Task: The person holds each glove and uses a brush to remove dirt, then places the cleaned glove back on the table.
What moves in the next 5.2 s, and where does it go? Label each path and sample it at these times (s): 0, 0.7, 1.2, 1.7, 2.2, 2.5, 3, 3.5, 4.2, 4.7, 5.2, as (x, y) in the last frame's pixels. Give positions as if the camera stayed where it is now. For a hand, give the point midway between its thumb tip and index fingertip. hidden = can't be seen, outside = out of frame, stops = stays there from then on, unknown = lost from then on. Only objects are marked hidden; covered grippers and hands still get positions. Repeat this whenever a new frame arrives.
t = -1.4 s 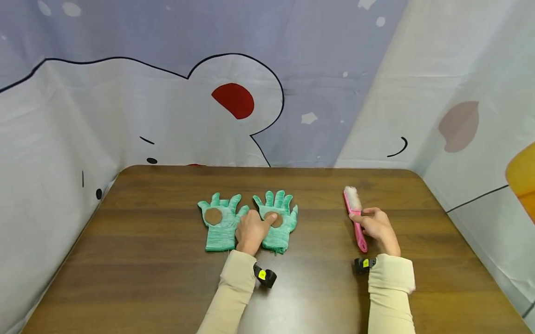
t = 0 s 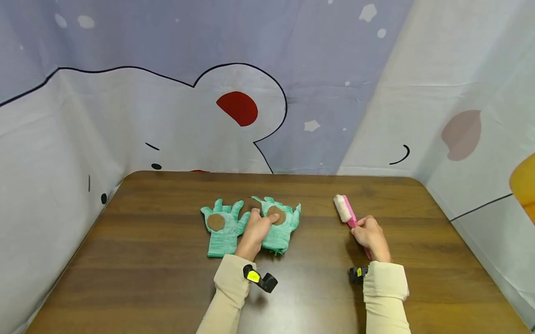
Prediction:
green knit glove: (279, 224) (282, 215) (272, 216) (266, 209) (269, 210) (270, 211) (274, 211) (272, 210) (270, 210) (270, 209) (272, 214)
pink brush with white bristles: (353, 223) (341, 202) (311, 207) (296, 222) (298, 222) (304, 219) (311, 215) (311, 217) (290, 228) (295, 224) (303, 219)
round brown dirt patch: (278, 215) (281, 207) (274, 209) (271, 205) (274, 206) (276, 205) (278, 205) (275, 204) hidden hidden (277, 205)
right hand: (354, 227) (335, 204) (306, 201) (286, 214) (289, 213) (294, 210) (302, 206) (303, 206) (281, 223) (287, 218) (295, 214)

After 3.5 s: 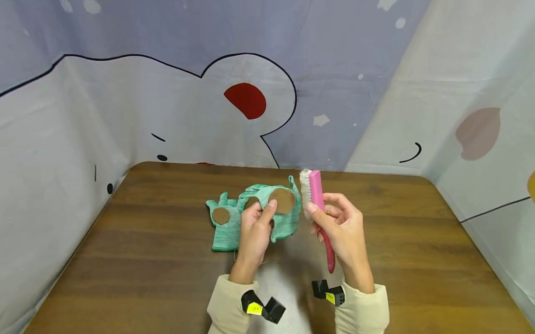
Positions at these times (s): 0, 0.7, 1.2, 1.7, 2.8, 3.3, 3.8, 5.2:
pink brush with white bristles: (319, 214) (297, 225) (302, 221) (311, 216) (301, 218) (300, 217) (329, 217) (311, 215)
right hand: (311, 203) (287, 219) (294, 214) (302, 210) (293, 209) (294, 208) (322, 201) (302, 204)

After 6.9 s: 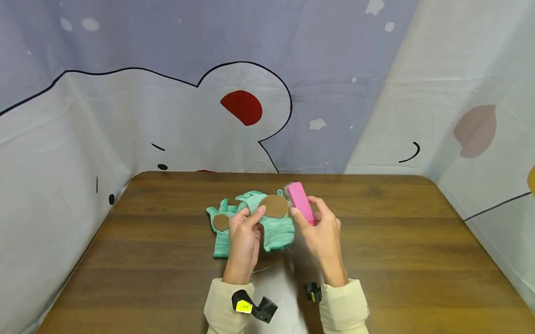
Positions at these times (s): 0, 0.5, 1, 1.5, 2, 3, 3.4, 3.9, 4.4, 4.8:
pink brush with white bristles: (309, 220) (311, 216) (290, 222) (294, 220) (325, 220) (300, 222) (304, 224) (326, 220) (304, 224) (301, 225)
right hand: (299, 203) (298, 202) (277, 209) (283, 210) (314, 206) (288, 211) (294, 214) (316, 210) (292, 216) (289, 217)

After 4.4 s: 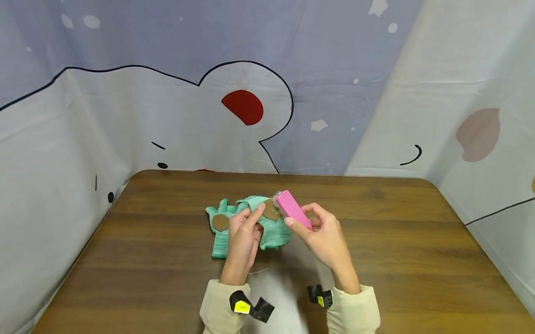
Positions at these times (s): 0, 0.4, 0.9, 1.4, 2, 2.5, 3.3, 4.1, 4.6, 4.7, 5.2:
pink brush with white bristles: (303, 225) (301, 226) (320, 227) (303, 221) (298, 226) (311, 228) (294, 225) (310, 228) (311, 227) (312, 227) (303, 229)
round brown dirt patch: (272, 210) (269, 210) (272, 208) (273, 211) (268, 212) (264, 207) (266, 211) (282, 215) (283, 217) (285, 216) (288, 216)
left hand: (265, 208) (262, 205) (258, 211) (265, 208) (263, 206) (250, 210) (255, 213) (255, 212) (259, 204) (254, 200) (252, 202)
right hand: (291, 217) (289, 218) (308, 220) (292, 211) (285, 216) (299, 223) (281, 216) (297, 224) (299, 223) (298, 222) (291, 225)

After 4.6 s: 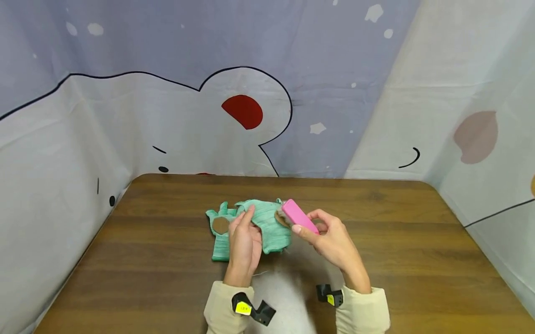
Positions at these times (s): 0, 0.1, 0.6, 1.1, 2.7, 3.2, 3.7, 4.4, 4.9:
pink brush with white bristles: (310, 229) (311, 228) (302, 231) (314, 228) (295, 228) (299, 228) (311, 222) (299, 226) (297, 227)
round brown dirt patch: (283, 219) (285, 218) (288, 218) (291, 218) hidden (311, 260) stops
left hand: (258, 206) (254, 203) (252, 204) (250, 206) (279, 217) (275, 222) (259, 217) (271, 210) (274, 215)
right hand: (298, 225) (298, 224) (290, 227) (305, 221) (286, 221) (290, 221) (304, 209) (288, 217) (285, 218)

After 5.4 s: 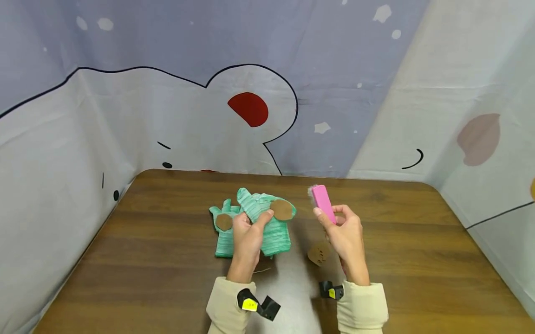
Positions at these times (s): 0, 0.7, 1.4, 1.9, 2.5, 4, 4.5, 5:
pink brush with white bristles: (330, 221) (299, 224) (316, 221) (311, 221) (298, 223) (297, 221) (303, 221) (323, 220)
right hand: (317, 210) (288, 216) (306, 213) (303, 209) (286, 214) (287, 212) (292, 210) (315, 207)

